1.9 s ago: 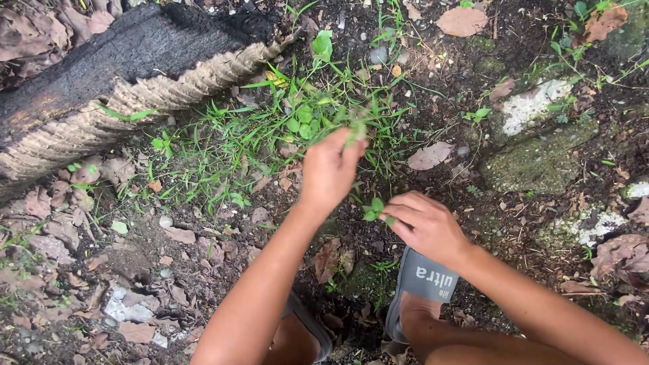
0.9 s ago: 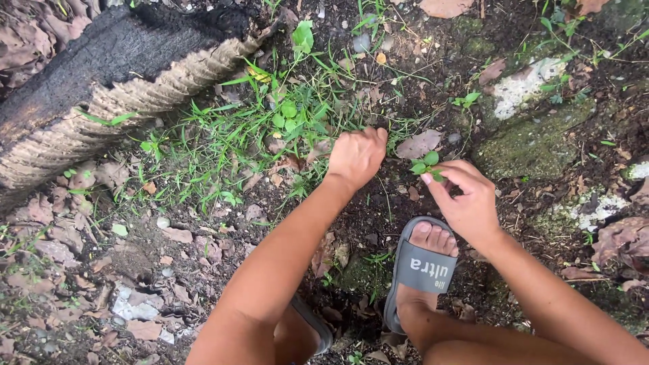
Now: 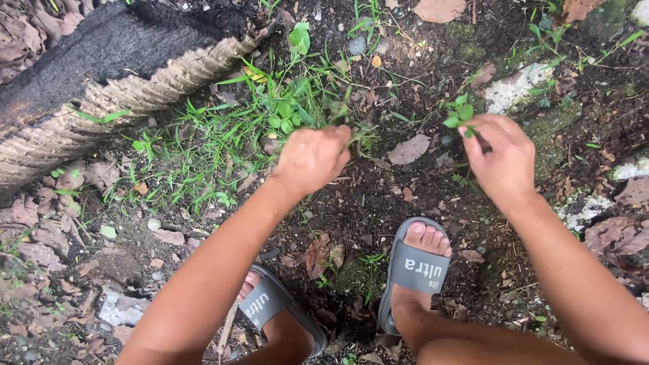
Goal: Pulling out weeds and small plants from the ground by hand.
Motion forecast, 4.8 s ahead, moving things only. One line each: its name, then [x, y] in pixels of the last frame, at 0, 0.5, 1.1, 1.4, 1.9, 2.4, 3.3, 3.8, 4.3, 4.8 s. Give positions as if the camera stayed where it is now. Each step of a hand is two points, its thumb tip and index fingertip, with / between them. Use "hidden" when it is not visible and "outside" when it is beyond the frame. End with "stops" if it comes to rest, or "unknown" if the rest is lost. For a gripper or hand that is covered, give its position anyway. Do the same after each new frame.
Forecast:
bunch of small broadleaf weeds: [459, 114] [414, 119] [426, 119] [469, 96] [558, 36] [580, 62] [488, 105] outside [563, 85] [595, 63]
bunch of thin grass: [351, 127] [313, 109] [314, 107] [310, 108] [333, 114] [377, 143] [383, 140] [386, 137] [376, 133] [380, 133]
left hand: [344, 150]/[337, 145] [310, 127]/[299, 128] [310, 123]/[298, 128] [308, 124]/[296, 131] [328, 131]/[319, 136] [366, 148]/[368, 145] [376, 152]/[376, 140] [380, 147]/[378, 135] [366, 140]/[364, 127] [371, 140]/[369, 127]
right hand: [469, 130]/[471, 126] [428, 132]/[425, 115] [440, 127]/[440, 118] [474, 110]/[475, 109] [537, 52]/[536, 54] [550, 72]/[550, 71] [469, 113]/[474, 106] [646, 71]/outside [577, 95]/[565, 62] [604, 85]/[615, 75]

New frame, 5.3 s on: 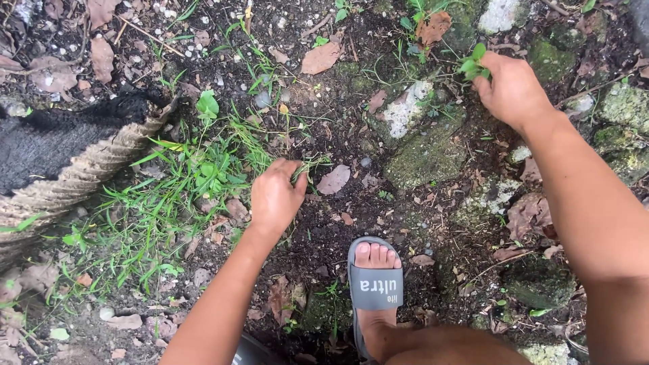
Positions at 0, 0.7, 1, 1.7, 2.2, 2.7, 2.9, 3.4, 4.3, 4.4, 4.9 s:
bunch of small broadleaf weeds: [473, 65] [441, 92] [433, 103] [418, 92] [402, 56] [412, 50] [409, 53] [405, 98] [421, 162] [422, 161] [432, 149]
bunch of thin grass: [308, 166] [307, 164] [308, 164] [307, 163] [303, 162] [301, 162] [300, 162] [293, 156] [385, 14] [380, 23] [371, 6]
left hand: [303, 175]/[297, 164] [301, 174]/[295, 163] [302, 174]/[296, 163] [301, 174]/[295, 163] [297, 174]/[291, 163] [293, 174]/[287, 163] [292, 175]/[287, 163] [287, 167]/[283, 157] [352, 24]/[357, 12] [346, 23]/[348, 12] [338, 15]/[341, 16]
right hand: [478, 77]/[476, 70] [442, 104]/[442, 96] [427, 122]/[447, 113] [417, 104]/[412, 95] [426, 56]/[422, 37] [442, 45]/[437, 33] [440, 49]/[433, 39] [412, 116]/[417, 107] [408, 179]/[407, 173] [410, 178]/[411, 174] [415, 167]/[420, 166]

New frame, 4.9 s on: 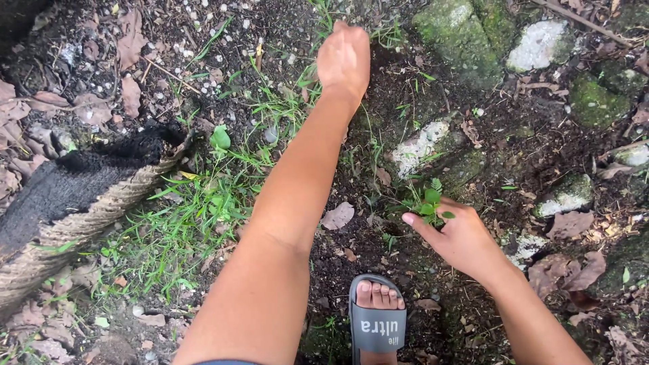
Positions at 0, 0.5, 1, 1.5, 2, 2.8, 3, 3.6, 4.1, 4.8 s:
bunch of small broadleaf weeds: [429, 203] [413, 208] [419, 205] [417, 210] [529, 341] hidden hidden hidden hidden hidden
bunch of thin grass: [381, 35] [354, 30] [370, 38] [333, 50] [126, 181] hidden hidden hidden hidden hidden
left hand: [346, 47]/[349, 47] [335, 57]/[333, 51] [344, 54]/[348, 48] [309, 70]/[311, 63] [144, 221]/[134, 228] unknown
right hand: [408, 221]/[416, 218] [393, 224]/[400, 221] [399, 224]/[407, 223] [395, 231]/[401, 226] outside/[450, 364] unknown

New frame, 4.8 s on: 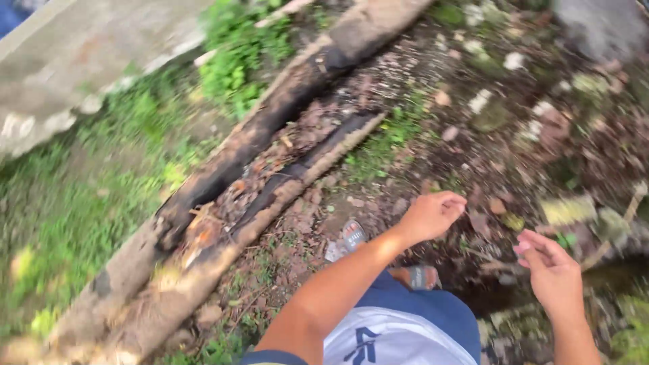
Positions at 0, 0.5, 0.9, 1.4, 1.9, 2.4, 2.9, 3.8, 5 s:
left hand: [460, 209]/[461, 203] [271, 164]/[271, 168] [183, 177]/[185, 182] [133, 219]/[137, 218] [98, 163]/[102, 162] [107, 119]/[111, 118] [50, 82]/[57, 80] outside [102, 16]/[111, 13]
right hand: [525, 246]/[524, 235] [325, 150]/[327, 144] [212, 160]/[218, 157] [188, 149]/[192, 148] [176, 114]/[171, 115] [154, 106]/[151, 107] [86, 70]/[85, 70] outside [122, 20]/[125, 20]

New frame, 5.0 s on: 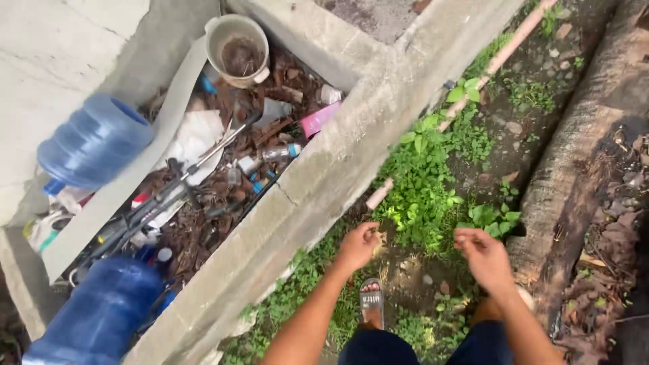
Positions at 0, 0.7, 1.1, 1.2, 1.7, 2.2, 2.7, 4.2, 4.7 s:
left hand: [378, 232]/[377, 219] [396, 245]/[394, 239] [402, 245]/[401, 241] [400, 242]/[399, 240] [397, 217]/[397, 214] [410, 197]/[411, 194] [407, 178]/[410, 175] [386, 203]/[388, 200] [383, 198]/[385, 195]
right hand: [465, 230]/[459, 226] [462, 257]/[455, 252] [453, 260]/[449, 256] [443, 254]/[440, 252] [444, 230]/[439, 224] [466, 194]/[461, 191] [396, 209]/[398, 199] [397, 184]/[400, 182] [399, 184]/[406, 185]

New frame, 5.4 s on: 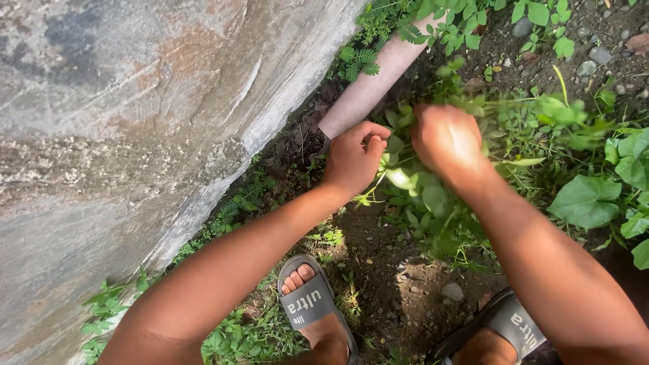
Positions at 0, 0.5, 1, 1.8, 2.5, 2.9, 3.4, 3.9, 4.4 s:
bunch of long leafy weeds: [426, 182] [397, 214] [390, 255] [385, 249] [378, 217] [382, 210] [378, 217] [360, 235] [369, 245]
long-stemmed leafy weed: hidden [449, 137] [449, 137] [425, 155] [445, 176] [451, 178] [449, 181] [451, 184] [463, 211]
left hand: [379, 136]/[386, 133] [372, 155]/[371, 166] [353, 204]/[365, 207] [361, 211]/[370, 224] [355, 139]/[362, 161] [359, 123]/[371, 147] [366, 132]/[378, 153] [372, 141]/[385, 160] [390, 151]/[403, 166]
right hand: [417, 122]/[423, 123] [375, 184]/[374, 177] [431, 194]/[413, 181] [392, 107]/[414, 120] [424, 120]/[427, 128] [428, 122]/[430, 132] [430, 123]/[434, 132] [432, 128]/[436, 135] [430, 165]/[435, 171]

